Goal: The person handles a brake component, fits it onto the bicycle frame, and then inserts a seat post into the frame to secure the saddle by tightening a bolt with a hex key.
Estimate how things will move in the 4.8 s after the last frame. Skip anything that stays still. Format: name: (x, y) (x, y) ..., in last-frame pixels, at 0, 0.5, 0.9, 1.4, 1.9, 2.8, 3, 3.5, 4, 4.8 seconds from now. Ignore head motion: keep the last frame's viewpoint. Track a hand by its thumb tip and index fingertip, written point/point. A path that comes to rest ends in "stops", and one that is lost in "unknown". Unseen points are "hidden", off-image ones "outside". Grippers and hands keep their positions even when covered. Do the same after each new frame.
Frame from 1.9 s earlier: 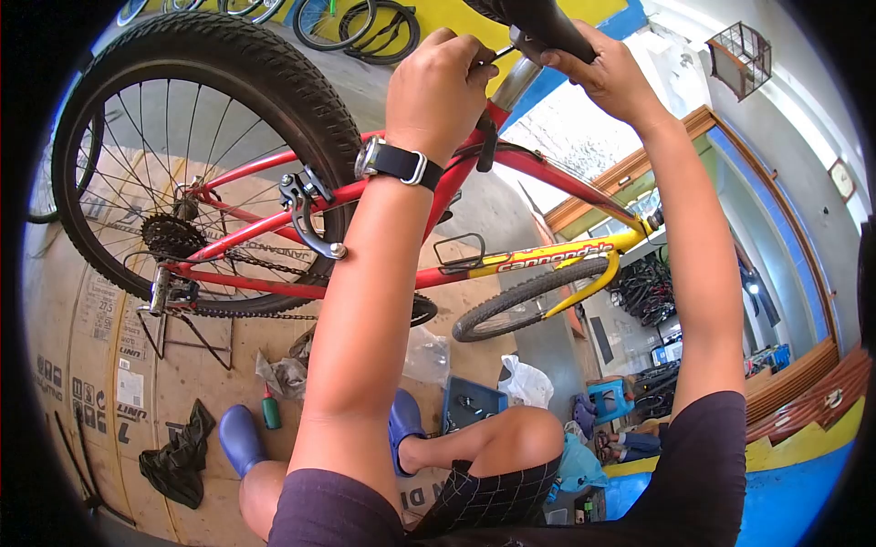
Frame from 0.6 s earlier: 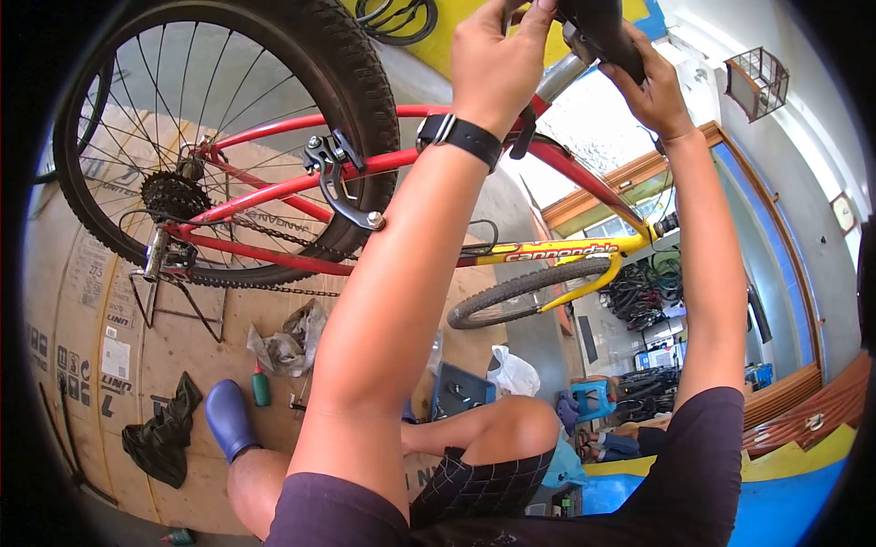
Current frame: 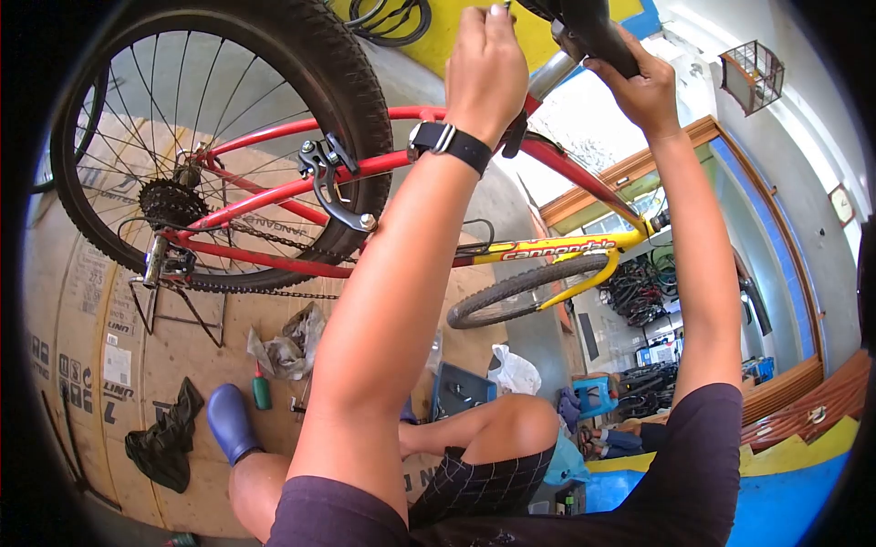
metal hex key: (506, 7) (536, 49) (530, 54) (539, 49) (547, 45) stops
left hand: (504, 17)/(502, 26) (535, 53)/(530, 41) (533, 64)/(519, 51) (535, 60)/(521, 48) (541, 58)/(525, 45) (530, 55)/(526, 44) (531, 53)/(526, 40) (540, 57)/(528, 45) stops
right hand: (587, 62)/(601, 22) (587, 63)/(601, 23) (588, 64)/(602, 24) (588, 64)/(603, 23) (615, 64)/(658, 51) (462, 112)/(475, 106) (465, 128)/(467, 116) (489, 121)/(470, 108) (476, 124)/(479, 117) (476, 128)/(473, 127)

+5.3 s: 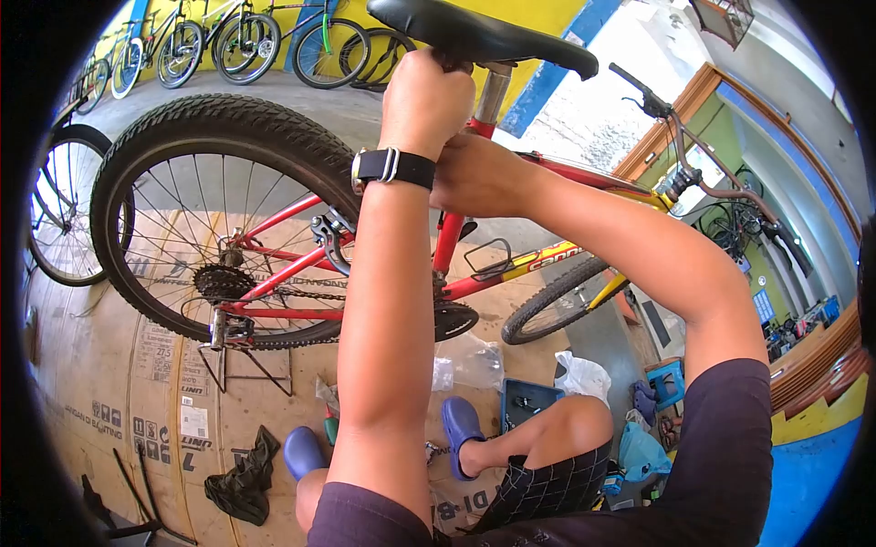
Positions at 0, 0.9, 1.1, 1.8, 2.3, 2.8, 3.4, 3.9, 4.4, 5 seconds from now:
metal hex key: (502, 65) (553, 55) (553, 57) (550, 60) (549, 59) (588, 72) (577, 60) (574, 66) (572, 77) (570, 75)
black bicycle saddle: (482, 36) (461, 27) (461, 27) (466, 29) (467, 28) (511, 36) (506, 26) (503, 15) (499, 23) (493, 21)
left hand: (463, 63)/(460, 63) (464, 66)/(476, 78) (465, 64)/(486, 75) (465, 58)/(489, 70) (461, 58)/(485, 62) (470, 62)/(476, 54) (467, 49)/(474, 45) (465, 52)/(474, 40) (471, 50)/(487, 48) (458, 54)/(478, 55)
right hand: (433, 193)/(426, 186) (521, 65)/(508, 16) (524, 64)/(510, 16) (519, 67)/(512, 21) (536, 55)/(515, 26) (560, 76)/(549, 44) (535, 73)/(526, 35) (538, 73)/(529, 37) (529, 82)/(525, 38) (535, 76)/(523, 37)

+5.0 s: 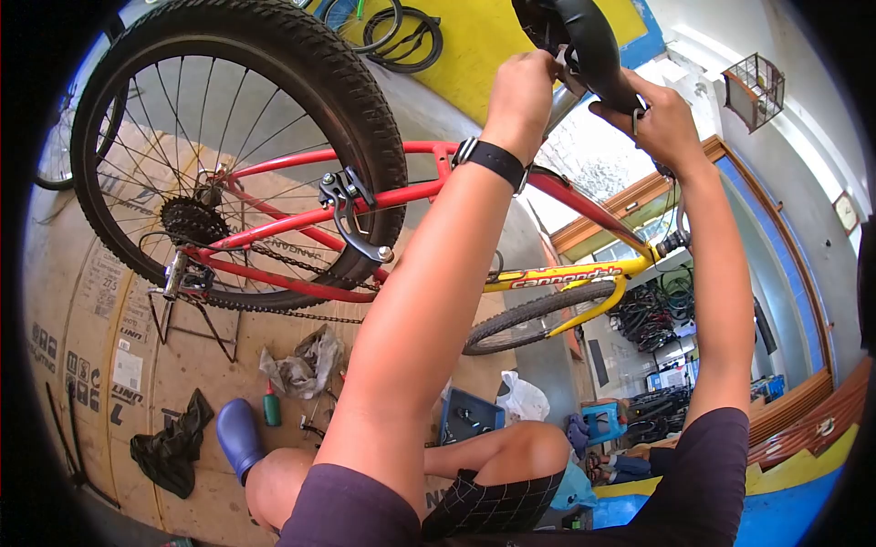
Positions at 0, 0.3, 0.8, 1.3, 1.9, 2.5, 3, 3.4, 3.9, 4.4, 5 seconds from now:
metal hex key: (635, 120) (635, 123) (633, 121) (631, 124) (634, 123) (640, 111) (633, 121) (626, 124) (628, 128) (668, 120) (647, 116)
black bicycle saddle: (583, 42) (583, 45) (583, 44) (583, 44) (586, 45) (581, 43) (580, 42) (585, 47) (584, 49) (587, 67) (574, 59)
left hand: (542, 59)/(557, 68) (545, 69)/(551, 78) (541, 70)/(553, 82) (542, 49)/(560, 57) (555, 59)/(562, 40) (560, 59)/(560, 41) (552, 76)/(544, 57) (557, 77)/(549, 79) (558, 79)/(552, 80) (559, 81)/(550, 81) (563, 85)/(556, 80)
right hand: (602, 109)/(605, 69) (598, 110)/(605, 76) (597, 108)/(603, 75) (601, 110)/(605, 73) (595, 110)/(603, 76) (603, 107)/(606, 70) (595, 110)/(604, 73) (592, 114)/(601, 80) (589, 115)/(601, 81) (642, 106)/(622, 73) (624, 110)/(615, 69)

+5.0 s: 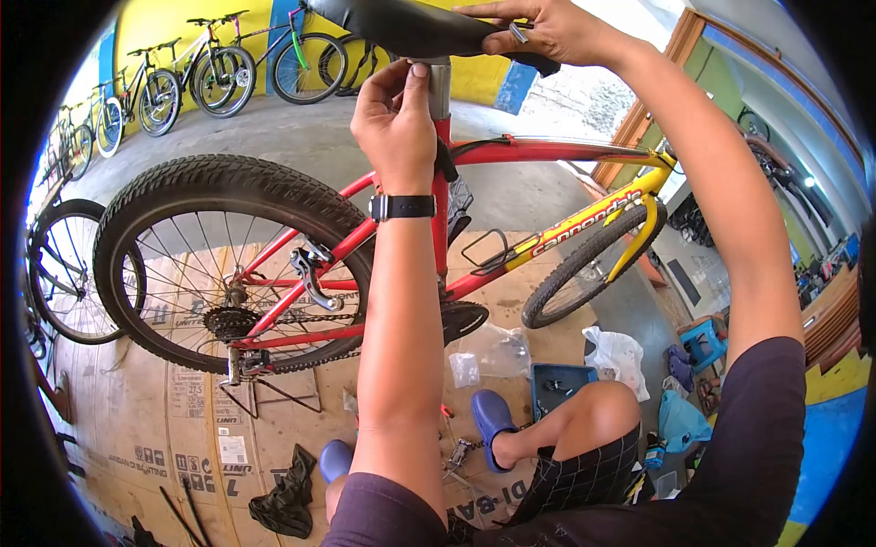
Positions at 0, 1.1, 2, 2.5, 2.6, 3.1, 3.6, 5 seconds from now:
metal hex key: (519, 33) (601, 51) (467, 361) (383, 147) (377, 119) (395, 84) (406, 75) (403, 72)
black bicycle saddle: (422, 30) (425, 37) (425, 37) (425, 37) (425, 37) (445, 32) (438, 27) (431, 29)
left hand: (414, 67)/(412, 64) (408, 64)/(412, 66) (403, 71)/(402, 64) outside outside (447, 69)/(480, 20) (428, 66)/(473, 18) (430, 63)/(471, 21)
right hand: (481, 47)/(461, 11) (550, 52)/(555, 34) (459, 371)/(457, 351) (408, 165)/(396, 148) (394, 124)/(370, 116) (401, 93)/(385, 85) (410, 89)/(399, 75) (410, 86)/(395, 79)

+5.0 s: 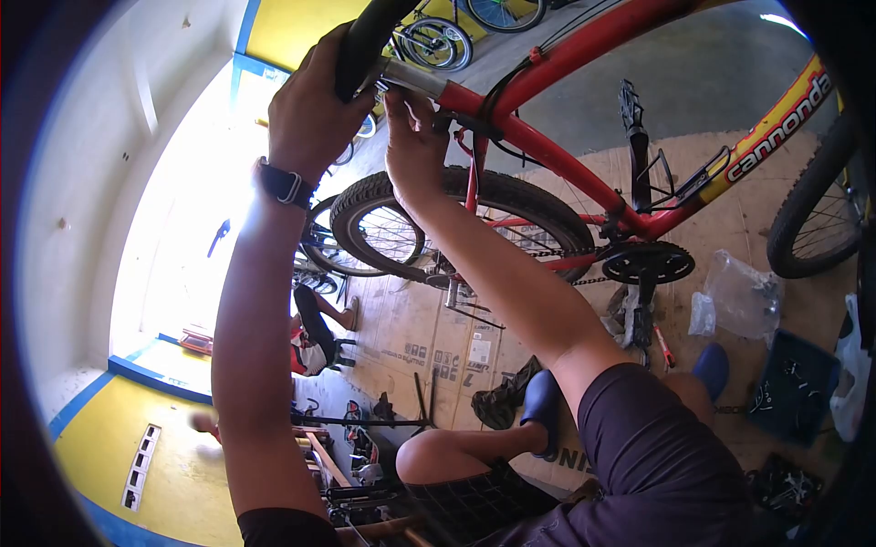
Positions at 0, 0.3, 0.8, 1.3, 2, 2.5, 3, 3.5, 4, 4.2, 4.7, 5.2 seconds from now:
metal hex key: (382, 89) (380, 91) (357, 141) (355, 144) (379, 98) (379, 92) (355, 155) (358, 155) (377, 104) (377, 104) (348, 165) (376, 102)
black bicycle saddle: (370, 37) (369, 36) (369, 36) (368, 38) (365, 43) (363, 47) stops
right hand: (390, 98)/(391, 91) (383, 102)/(383, 88) (384, 93)/(372, 93) (388, 89)/(373, 91) (386, 98)/(385, 85) (386, 94)/(380, 85) (386, 89)/(372, 91) (395, 93)/(387, 92) (386, 91)/(374, 86) (389, 91)/(365, 103) (390, 86)/(357, 110) (386, 92)/(376, 90)

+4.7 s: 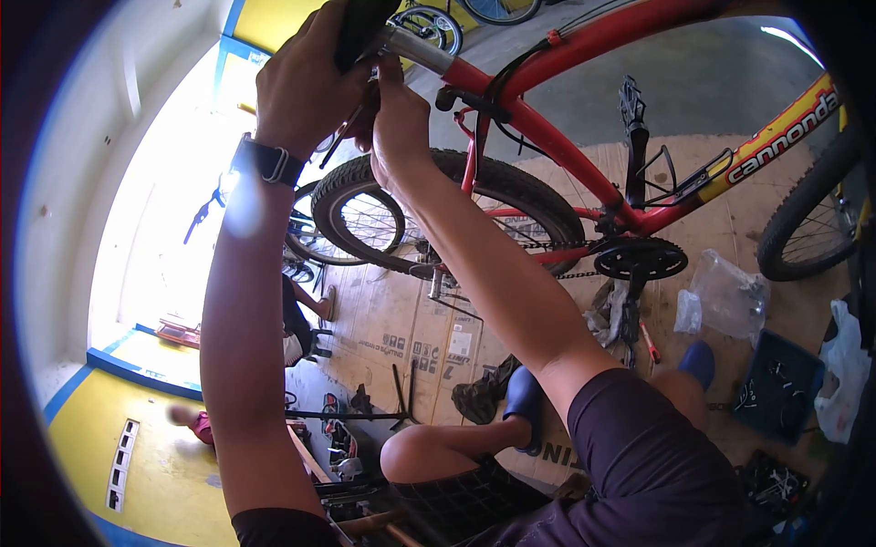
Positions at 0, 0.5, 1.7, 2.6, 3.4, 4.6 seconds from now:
metal hex key: (338, 141) (374, 75) hidden hidden hidden hidden
black bicycle saddle: (364, 26) (367, 20) (360, 40) outside outside outside
left hand: (375, 47)/outside (381, 39)/outside (375, 51)/outside (372, 63)/(344, 4) (365, 62)/(342, 6) (362, 63)/(342, 5)
right hand: (391, 58)/(353, 83) (386, 64)/(375, 63) (390, 68)/(362, 81) (388, 64)/(351, 76) (384, 68)/(375, 57) (385, 66)/(364, 71)

